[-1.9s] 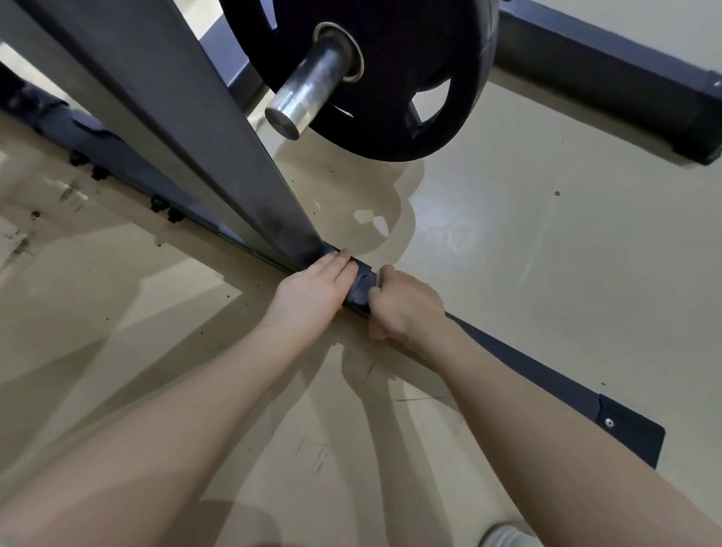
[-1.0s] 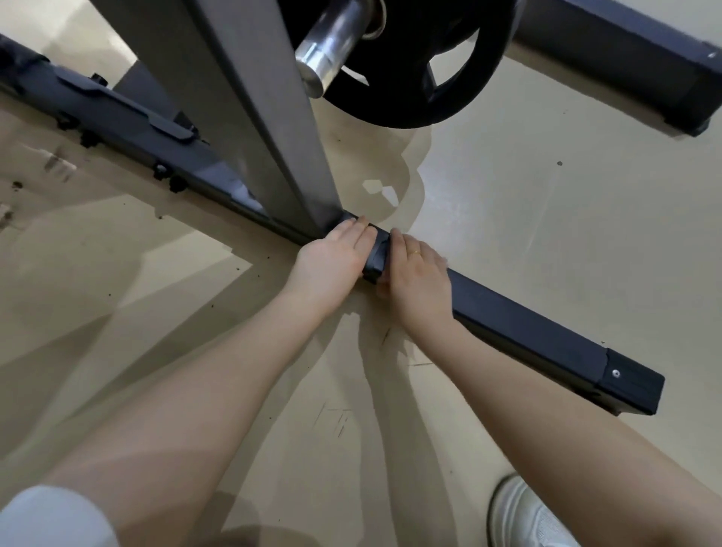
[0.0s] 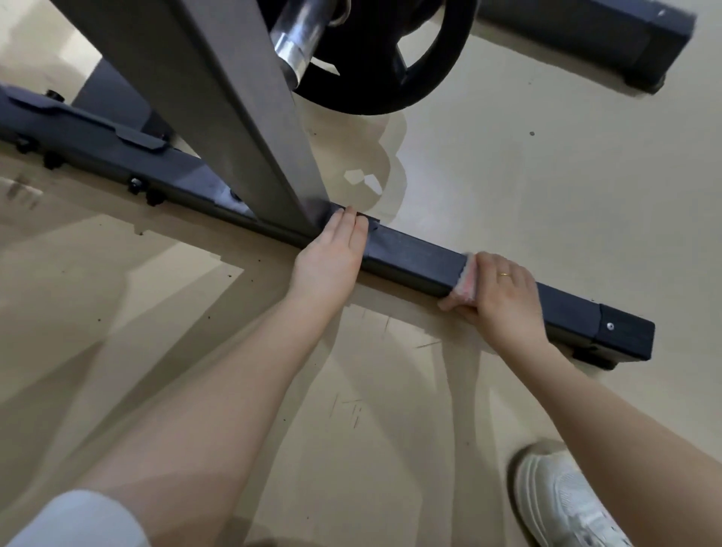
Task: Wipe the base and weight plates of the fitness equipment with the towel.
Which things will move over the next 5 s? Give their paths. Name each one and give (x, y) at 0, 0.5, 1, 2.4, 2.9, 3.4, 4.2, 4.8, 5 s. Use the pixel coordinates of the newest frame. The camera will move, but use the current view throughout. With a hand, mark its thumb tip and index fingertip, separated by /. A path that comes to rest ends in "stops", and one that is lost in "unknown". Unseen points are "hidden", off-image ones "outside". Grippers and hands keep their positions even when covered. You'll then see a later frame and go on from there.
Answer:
pink towel: (464, 284) (491, 292) (544, 311) (495, 298) (414, 249) (392, 254) (543, 321) (579, 329) (590, 333)
left hand: (350, 262)/(354, 245) (393, 274)/(413, 234) (426, 286)/(453, 250) (425, 302)/(419, 263) (376, 298)/(363, 286) (359, 296)/(346, 236) (495, 303)/(458, 262) (502, 316)/(455, 266) (470, 315)/(453, 265)
right hand: (455, 299)/(482, 263) (473, 311)/(506, 269) (542, 317)/(555, 288) (495, 307)/(480, 253) (423, 286)/(396, 255) (391, 264)/(381, 224) (526, 301)/(534, 309) (569, 324)/(559, 310) (556, 316)/(566, 312)

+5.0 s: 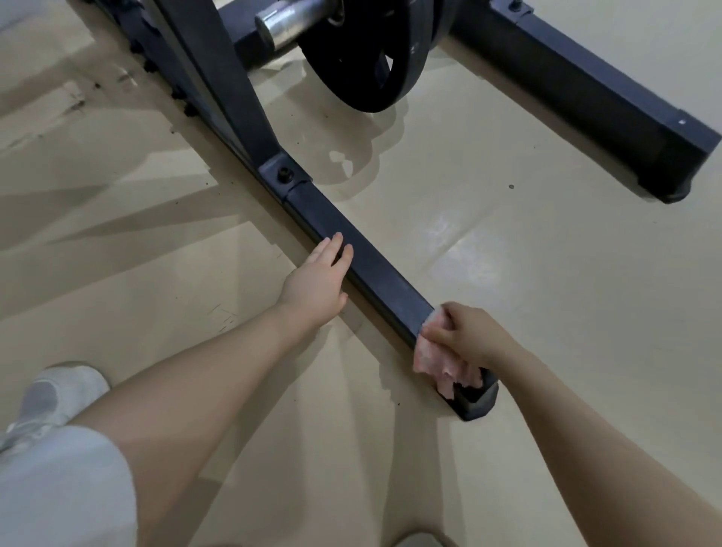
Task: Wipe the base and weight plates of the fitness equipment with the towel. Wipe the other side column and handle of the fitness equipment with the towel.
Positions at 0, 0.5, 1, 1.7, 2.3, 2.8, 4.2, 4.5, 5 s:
pink towel: (442, 358) (405, 327) (349, 241) (314, 198) (342, 221) (351, 90) (290, 7) outside outside
left hand: (342, 284)/(349, 236) (323, 279)/(349, 237) (292, 239)/(305, 199) (279, 230)/(296, 187) (252, 194)/(288, 155) (239, 77)/(259, 64) (249, 84)/(257, 88) (269, 50)/outside outside
right hand: (419, 326)/(432, 329) (400, 308)/(397, 315) (340, 255)/(361, 214) (322, 240)/(313, 202) (355, 213)/(328, 221) (372, 38)/(327, 37) (312, 9)/outside (309, 29)/outside outside

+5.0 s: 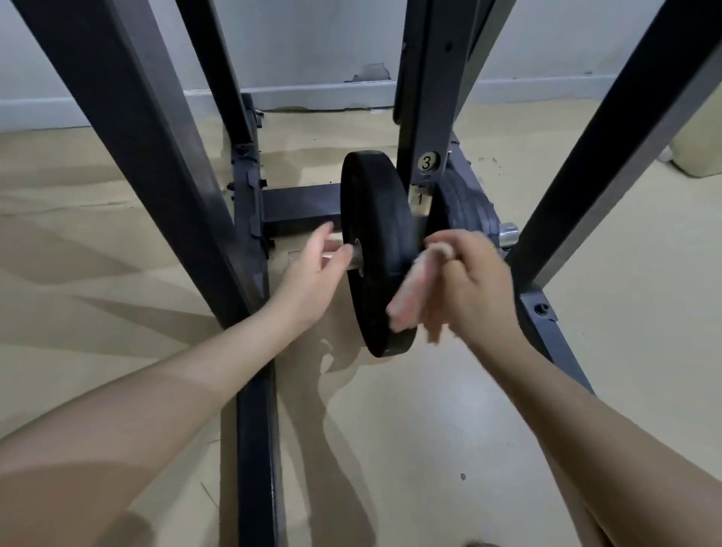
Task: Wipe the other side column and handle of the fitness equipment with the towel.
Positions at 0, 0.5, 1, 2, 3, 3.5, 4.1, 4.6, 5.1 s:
pink towel: (417, 293) hidden hidden (376, 242) (375, 292) (375, 329) (410, 309) (439, 293) (491, 290)
large black weight plate: (379, 250) (371, 240) (364, 243) (336, 257) (335, 257) (335, 258) (349, 248) (383, 250) (384, 251)
medium black weight plate: (453, 214) (453, 214) (453, 214) (453, 214) (453, 214) (453, 214) (453, 214) (453, 214) (453, 234)
small black weight plate: (486, 217) (486, 217) (486, 217) (486, 217) (486, 217) (486, 217) (486, 217) (486, 217) (480, 231)
left hand: (350, 244)/(328, 214) (421, 239)/(363, 195) (399, 226)/(358, 199) (347, 268)/(307, 187) (349, 267)/(308, 184) (339, 267)/(309, 221) (384, 271)/(376, 240) (409, 280)/(394, 223) (491, 289)/(446, 243)
right hand: (447, 254)/(423, 235) (366, 312)/(398, 261) (355, 300)/(376, 260) (351, 271)/(346, 239) unknown

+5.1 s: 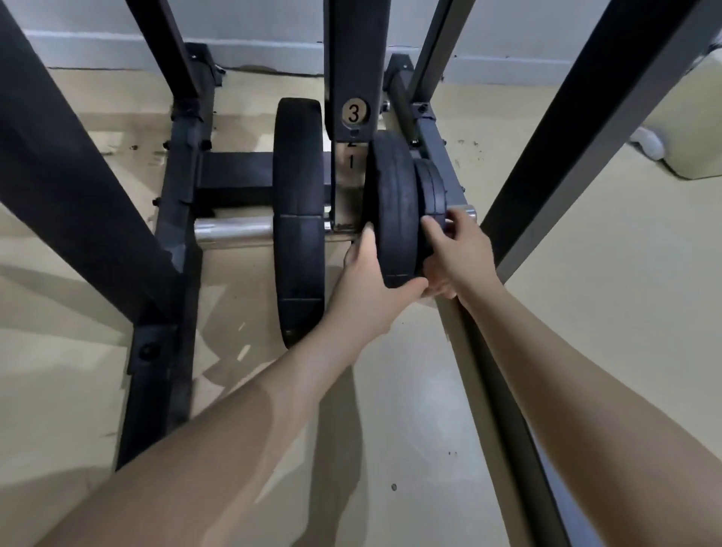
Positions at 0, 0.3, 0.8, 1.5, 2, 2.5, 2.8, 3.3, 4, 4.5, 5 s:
pink towel: (438, 280) (446, 306) (459, 312) (485, 300) (517, 224) (369, 224) (361, 220) (364, 225) (371, 204) (367, 199) (348, 151)
medium black weight plate: (391, 209) (389, 212) (383, 213) (440, 205) (436, 218) (443, 217) stops
small black weight plate: (430, 209) (431, 210) (454, 218) (480, 203) stops
left hand: (428, 277)/(384, 219) (431, 268)/(369, 201) (418, 270)/(373, 200) (482, 258)/(430, 185) (465, 270)/(411, 198) (349, 268)/(330, 148) (349, 275)/(326, 160) (340, 267)/(324, 162) (327, 278)/(315, 171) (333, 270)/(320, 163) (338, 283)/(321, 178)
right hand: (421, 218)/(429, 215) (422, 240)/(449, 229) (451, 234)/(478, 233) (479, 225)/(470, 240) (518, 223)/(514, 181) (365, 251)/(394, 206) (372, 232)/(368, 194) (366, 222)/(373, 186) (384, 238)/(379, 192) (371, 194)/(362, 180) (340, 185)/(336, 164)

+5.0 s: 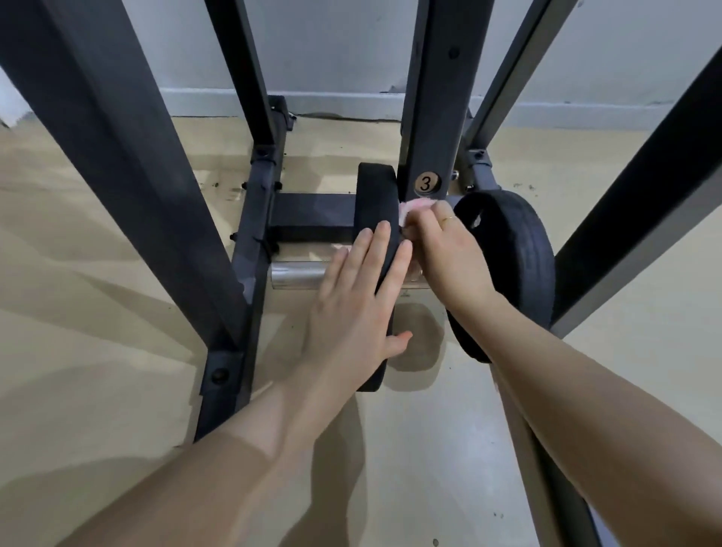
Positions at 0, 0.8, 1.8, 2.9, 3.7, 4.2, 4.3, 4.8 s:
pink towel: (415, 212) (420, 221) (409, 163) (522, 333) (510, 292) (508, 261) (511, 261) (506, 256)
medium black weight plate: (504, 271) (504, 271) (504, 271) (469, 265) (443, 267) (441, 270) (441, 270) (455, 266)
small black weight plate: (544, 261) (544, 261) (544, 261) (520, 260) (498, 272) (503, 272) (502, 272) (519, 260)
left hand: (401, 335)/(394, 242) (400, 334)/(393, 240) (403, 328)/(393, 240) (509, 304)/(488, 259) (482, 300)/(437, 251) (481, 300)/(435, 255) (480, 301)/(436, 257) (491, 294)/(409, 239)
right hand: (405, 242)/(403, 222) (420, 238)/(418, 219) (442, 197)/(410, 161) (511, 323)/(495, 254) (513, 273)/(513, 258) (484, 283)/(470, 255) (486, 290)/(468, 255) (516, 254)/(502, 226)

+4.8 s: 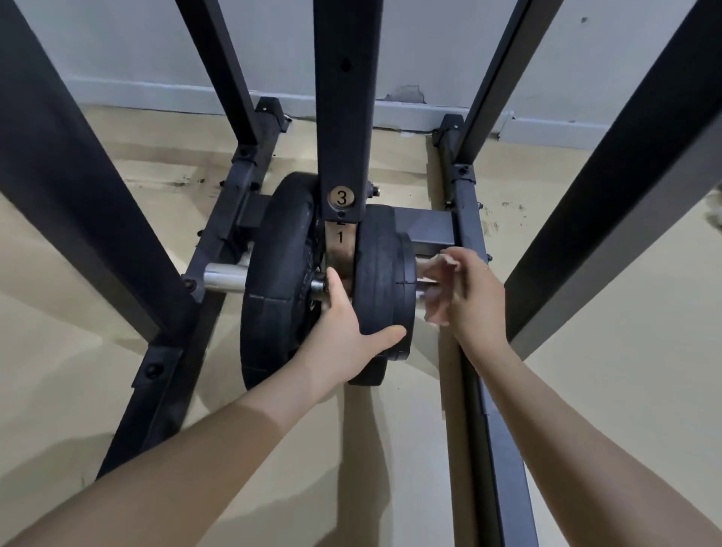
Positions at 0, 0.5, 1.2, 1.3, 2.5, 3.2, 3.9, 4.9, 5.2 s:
pink towel: (438, 284) (368, 116) outside outside (377, 50) (325, 113) outside (345, 105) (341, 184)
medium black weight plate: (375, 291) (338, 272) stops
small black weight plate: (404, 293) (332, 214) stops
left hand: (402, 324)/(333, 258) (307, 295)/(301, 182) (300, 285)/(301, 178) (300, 289)/(300, 181) (308, 271)/(304, 176) (310, 273)/(301, 181) outside (300, 8)/outside (330, 117)/(329, 58)
right hand: (449, 283)/(436, 253) (319, 170)/(306, 128) (324, 66)/(327, 63) (314, 66)/(333, 53) (362, 5)/outside (328, 45)/(347, 130) outside (321, 103)/(348, 9) (315, 143)/(332, 117)

